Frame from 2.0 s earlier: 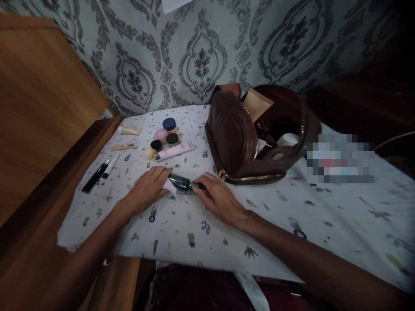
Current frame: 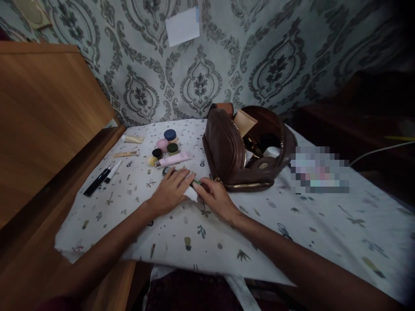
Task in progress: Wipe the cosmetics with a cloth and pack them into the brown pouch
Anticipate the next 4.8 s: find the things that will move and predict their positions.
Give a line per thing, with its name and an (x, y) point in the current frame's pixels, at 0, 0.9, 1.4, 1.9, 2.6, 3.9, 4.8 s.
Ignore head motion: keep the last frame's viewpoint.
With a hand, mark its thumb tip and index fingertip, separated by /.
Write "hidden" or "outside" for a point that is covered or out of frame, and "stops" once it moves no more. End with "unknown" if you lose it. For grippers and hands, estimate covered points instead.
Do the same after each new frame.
dark green bottle with green cap: (185, 180) (178, 181) (176, 178) (200, 145) outside (296, 104) (246, 112)
small white cloth: (191, 193) (156, 181) (151, 185) (182, 163) (239, 124) (236, 133) (239, 132)
left hand: (186, 190)/(193, 176) (166, 162)/(169, 172) (162, 170)/(159, 175) unknown
right hand: (192, 184)/(198, 194) (194, 192)/(192, 184) (195, 190)/(198, 182) (243, 171)/(232, 168) unknown

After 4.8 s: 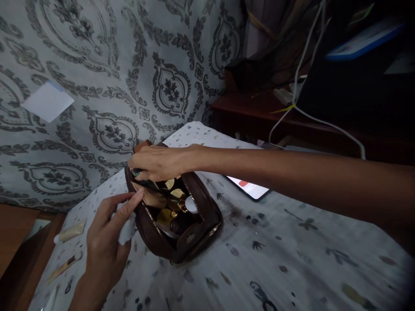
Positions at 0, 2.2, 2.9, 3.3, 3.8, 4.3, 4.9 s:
small white cloth: (126, 226) (131, 223) (132, 222) (129, 222) (128, 215) (119, 221) (113, 237)
left hand: (123, 222)/(144, 193) (127, 220)/(139, 182) (127, 222)/(139, 181) (124, 227)/(133, 182) (116, 222)/(140, 180) (112, 227)/(132, 185) (107, 251)/(123, 211)

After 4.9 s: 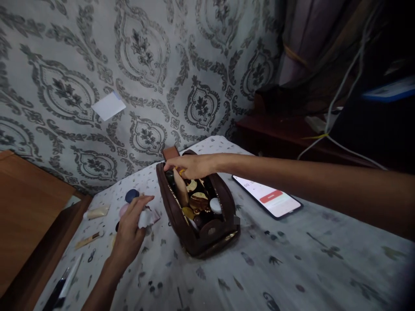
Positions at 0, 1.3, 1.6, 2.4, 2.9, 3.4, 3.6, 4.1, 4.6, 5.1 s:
small white cloth: (145, 219) (96, 249) (93, 255) (84, 274) (141, 236) (133, 241) (130, 244) (162, 257) (139, 254) (120, 253)
pink cosmetic tube: (154, 217) (154, 217) (154, 217) (154, 217) (150, 216) (150, 236) (152, 242) (142, 250) (163, 246) (157, 244)
left hand: (138, 229)/(154, 200) (92, 260)/(100, 238) (65, 278)/(73, 256) (78, 283)/(86, 255) (137, 241)/(140, 221) (133, 243)/(136, 244) (133, 242)/(133, 253) (157, 260)/(160, 250) (143, 250)/(137, 243) (119, 260)/(121, 246)

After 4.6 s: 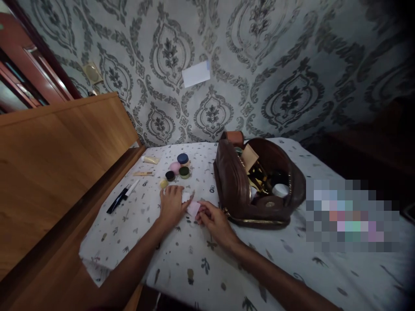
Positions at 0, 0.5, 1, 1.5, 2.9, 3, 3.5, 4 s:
small white cloth: (186, 197) (171, 190) (163, 191) (165, 191) (167, 191) (167, 191) (187, 198) hidden
pink cosmetic tube: (191, 206) (185, 203) (181, 204) (183, 203) (181, 201) (181, 201) (194, 209) (192, 205)
left hand: (191, 196)/(185, 190) (169, 194)/(172, 186) (167, 190)/(169, 188) (168, 189)/(168, 186) (169, 192)/(172, 189) (169, 192)/(172, 190) (188, 199)/(192, 193) (185, 194)/(189, 186)
right hand: (199, 213)/(194, 205) (199, 213)/(195, 202) (201, 216)/(195, 203) (205, 218)/(197, 202) (199, 221)/(192, 204) (202, 222)/(195, 203) (193, 219)/(193, 206) (195, 215)/(191, 201)

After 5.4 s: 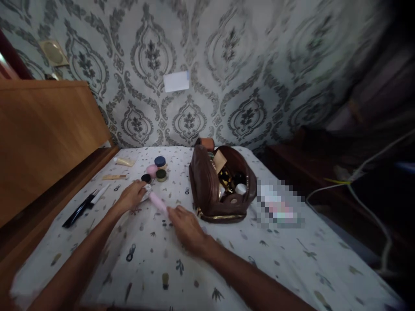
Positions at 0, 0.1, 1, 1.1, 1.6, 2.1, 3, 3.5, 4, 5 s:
small white cloth: (147, 187) (146, 191) (168, 197) (173, 197) (170, 203) (161, 211) (163, 207) (147, 203) hidden hidden
pink cosmetic tube: (158, 202) (155, 204) (165, 204) (167, 207) (172, 206) (167, 211) (148, 206) (155, 211) stops
left hand: (144, 188)/(146, 190) (143, 190)/(146, 192) (165, 202)/(172, 200) (170, 198)/(174, 193) (166, 204)/(176, 199) (155, 210)/(169, 206) (155, 211)/(162, 204) (144, 203)/(149, 197) (147, 207)/(153, 204) (141, 206)/(148, 203)
right hand: (171, 218)/(166, 216) (168, 223)/(162, 217) (161, 233)/(160, 236) (161, 233)/(160, 236) (173, 216)/(168, 203) (171, 218)/(167, 203) (166, 219)/(166, 200) (166, 218)/(163, 212) stops

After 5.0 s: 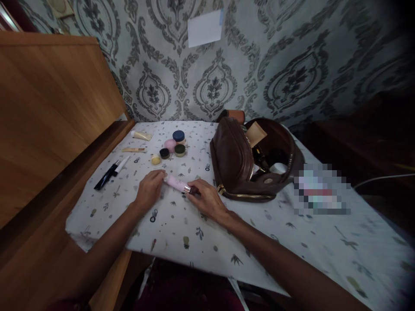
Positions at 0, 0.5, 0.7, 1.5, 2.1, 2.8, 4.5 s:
small white cloth: hidden (184, 184) (181, 182) (184, 183) (162, 171) (170, 165) (169, 163)
pink cosmetic tube: (176, 183) (172, 179) (173, 179) (175, 177) (178, 180) (182, 180) (185, 170)
left hand: (163, 179)/(169, 176) (179, 193)/(187, 190) (175, 187)/(182, 187) (178, 189)/(187, 186) (159, 172)/(167, 167) (169, 172)/(178, 168) (181, 172)/(185, 173)
right hand: (189, 193)/(186, 189) (190, 193)/(186, 187) (189, 192)/(187, 189) (190, 189)/(188, 187) (190, 191)/(187, 183) (192, 188)/(190, 187) (193, 186)/(191, 179)

